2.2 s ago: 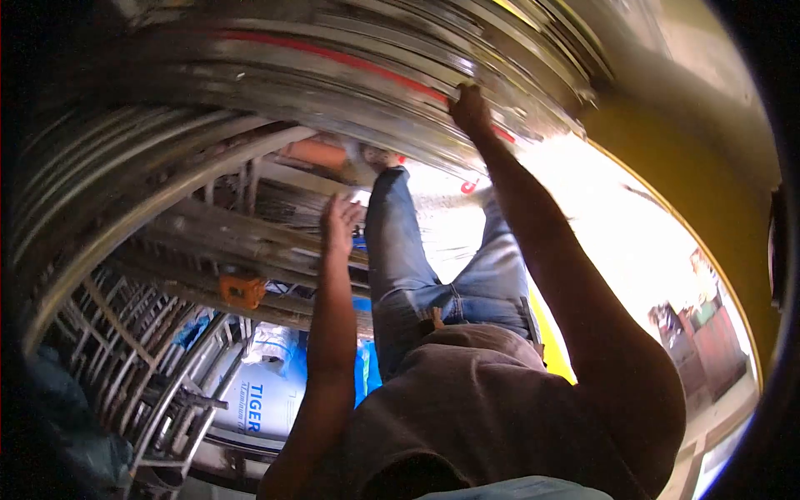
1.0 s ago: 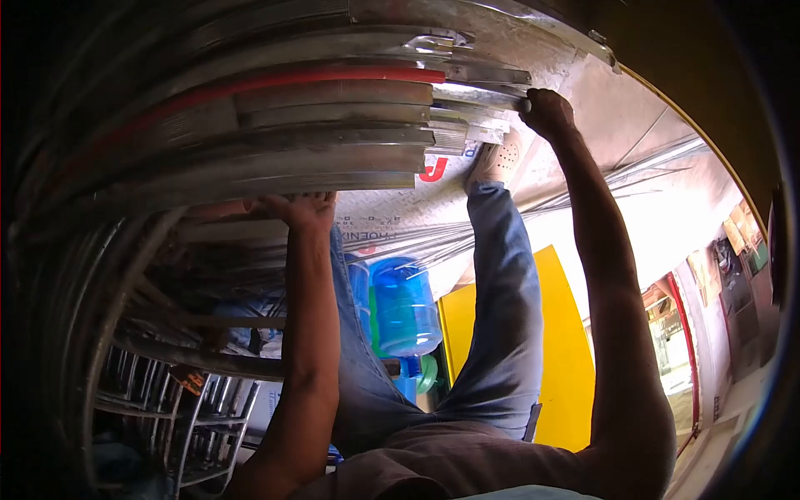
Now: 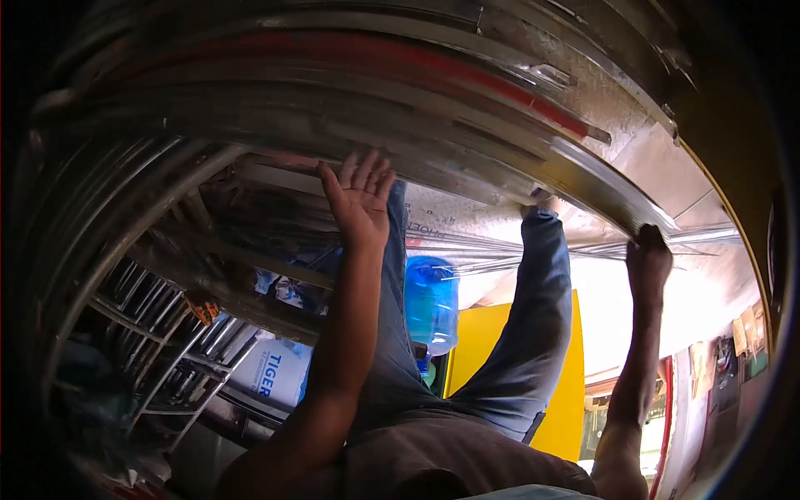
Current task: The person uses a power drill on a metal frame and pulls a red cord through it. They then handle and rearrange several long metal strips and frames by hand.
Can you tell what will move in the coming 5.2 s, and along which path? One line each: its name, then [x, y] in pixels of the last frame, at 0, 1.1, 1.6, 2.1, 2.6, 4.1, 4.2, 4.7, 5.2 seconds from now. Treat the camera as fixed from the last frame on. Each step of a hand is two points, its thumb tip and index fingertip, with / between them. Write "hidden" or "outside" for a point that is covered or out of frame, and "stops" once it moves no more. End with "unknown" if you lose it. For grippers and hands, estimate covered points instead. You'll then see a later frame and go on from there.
long shiny rectangular metal bar: [388, 127] [306, 114] [277, 145] [205, 185] [156, 215] [128, 241] [115, 264] [152, 233] hidden
left hand: [324, 170]/[355, 157] [193, 159]/[201, 101] [171, 242]/[173, 211] [125, 328]/[104, 324] [129, 262]/[145, 223] [67, 263]/[70, 221] [67, 263]/[69, 222] [81, 255]/[95, 206] unknown
right hand: [637, 238]/[641, 236] [669, 392]/[674, 395] [420, 441]/[515, 424] outside outside outside unknown

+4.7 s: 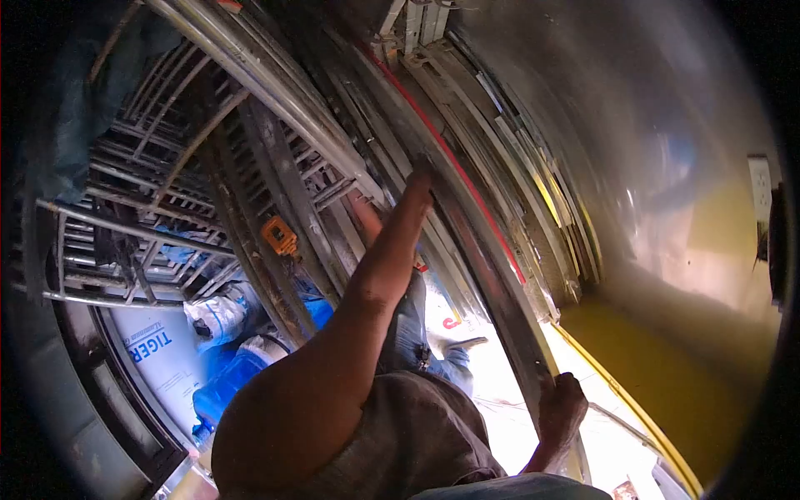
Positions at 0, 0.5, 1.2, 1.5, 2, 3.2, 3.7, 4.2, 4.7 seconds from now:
long shiny rectangular metal bar: [448, 206] [570, 327] [495, 259] [470, 208] [427, 153] [531, 289] [521, 367] [516, 371] [511, 352]
left hand: [426, 155]/[439, 160] [531, 248]/[543, 248] [505, 272]/[512, 291] [405, 203]/[426, 217] [381, 86]/[403, 91] [513, 247]/[509, 246] [528, 367]/[519, 371] [509, 339]/[516, 326] [505, 344]/[504, 342]
right hand: [546, 380]/[556, 390] [634, 486]/[641, 485] [528, 311]/[556, 309] [543, 306]/[561, 321] [541, 327]/[560, 344] [620, 486]/[623, 493] [576, 471]/[576, 468] [573, 471]/[569, 466] [547, 481]/[551, 487]

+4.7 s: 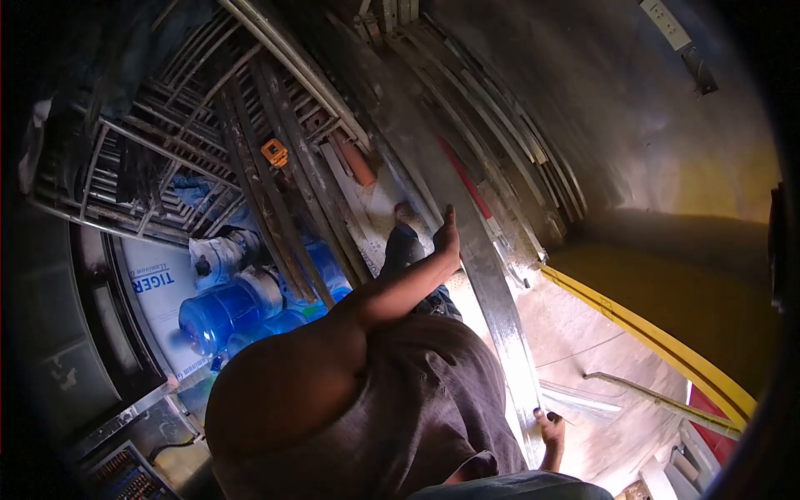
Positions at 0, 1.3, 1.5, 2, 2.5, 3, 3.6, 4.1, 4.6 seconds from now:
long shiny rectangular metal bar: [465, 225] [419, 212] [410, 202] [415, 168] [466, 242] [470, 252] [472, 255] [462, 256] [404, 163]
left hand: [454, 208]/[461, 222] [392, 154]/[392, 172] [384, 153]/[389, 167] [392, 138]/[418, 141] [396, 126]/[408, 132] [386, 127]/[405, 132] [391, 126]/[410, 132] [384, 136]/[402, 141] [360, 122]/[402, 117]
right hand: [537, 413]/[544, 425] [513, 379]/[520, 393] [506, 378]/[513, 391] [525, 393]/[561, 374] [567, 394]/[568, 395] [548, 404]/[561, 402] [561, 407]/[576, 405] [546, 399]/[557, 399] [537, 390]/[554, 388]

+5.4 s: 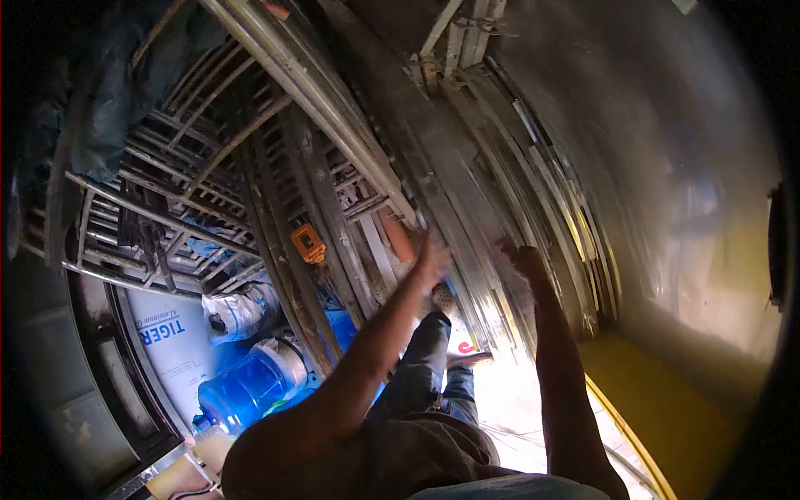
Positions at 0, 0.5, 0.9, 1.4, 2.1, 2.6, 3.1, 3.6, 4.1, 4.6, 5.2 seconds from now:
long shiny rectangular metal bar: [460, 212] [442, 194] [447, 232] [466, 252] [461, 259] [461, 259] [461, 259] [461, 259] hidden hidden hidden
left hand: [429, 224]/[445, 236] [458, 225]/[459, 243] [443, 229]/[451, 244] [457, 224]/[461, 228] [436, 277]/[431, 277] [318, 362]/[319, 355] [231, 165]/[213, 155] [282, 145]/[269, 142] [295, 120]/[281, 95] [296, 112]/[285, 99] [291, 106]/[284, 97]
right hand: [500, 245]/[514, 259] [455, 202]/[469, 209] [490, 282]/[500, 286] [507, 329]/[514, 332] [520, 363]/[521, 370] [549, 365]/[549, 372] [528, 332]/[533, 337] [590, 322]/[597, 325] [538, 252]/[554, 251] [550, 280]/[560, 290] [547, 321]/[552, 332]

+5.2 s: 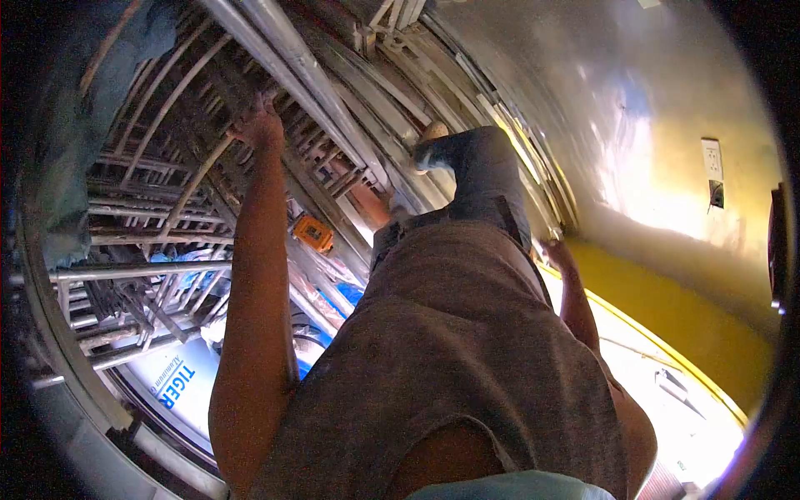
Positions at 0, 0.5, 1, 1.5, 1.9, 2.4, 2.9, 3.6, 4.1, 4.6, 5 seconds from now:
short dull metal strip: hidden hidden hidden hidden [429, 120] [415, 117] [426, 115] [433, 92] [433, 92] [433, 92] [416, 103]
left hand: [270, 101]/[257, 93] [264, 109]/[239, 108] [263, 110]/[237, 101] [256, 108]/[241, 103] [235, 117]/[227, 115] [240, 109]/[239, 110] [236, 110]/[237, 110] [248, 113]/[241, 106] [247, 117]/[240, 107] [238, 122]/[231, 112] [234, 115]/[228, 109]
right hand: [538, 241]/[542, 249] [516, 254]/[523, 260] [523, 259]/[527, 264] [510, 248]/[517, 252] [475, 181]/[485, 172] [467, 170]/[477, 156] [479, 174]/[483, 167] [493, 161]/[497, 156] [432, 200]/[431, 212] [447, 171]/[457, 183] [448, 160]/[462, 156]

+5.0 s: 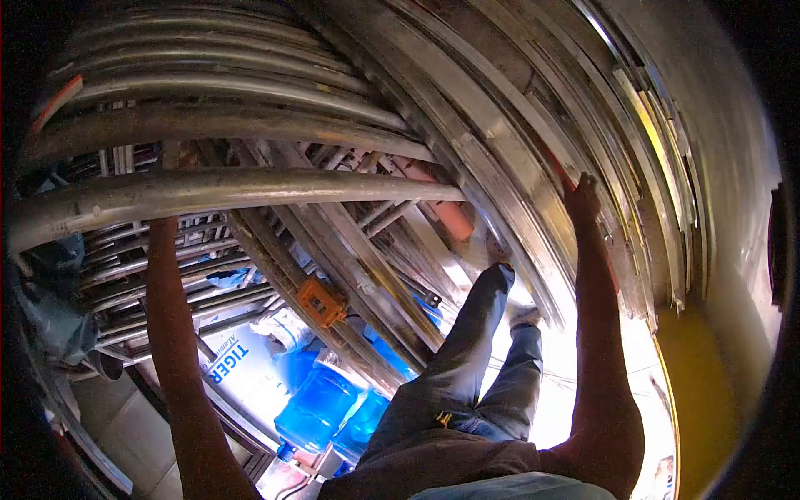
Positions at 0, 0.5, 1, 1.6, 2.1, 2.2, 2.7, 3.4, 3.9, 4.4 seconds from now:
short dull metal strip: [500, 81] [460, 84] [455, 80] [459, 101] [454, 98] [454, 98] [454, 98] hidden hidden hidden
left hand: [187, 166]/[185, 155] [178, 166]/[180, 152] [180, 165]/[184, 150] [195, 170]/[187, 157] [202, 168]/[191, 157] [202, 168]/[190, 157] [197, 172]/[188, 160] [189, 169]/[179, 155] [171, 140]/[162, 125] [178, 141]/[167, 118]
right hand: [559, 181]/[583, 175] [531, 208]/[563, 180] [532, 193]/[548, 174] [531, 227]/[537, 208] [542, 230]/[537, 238] [535, 235]/[544, 230] [532, 220]/[546, 220] [539, 202]/[553, 196] [539, 231]/[561, 216] [568, 390]/[575, 389]

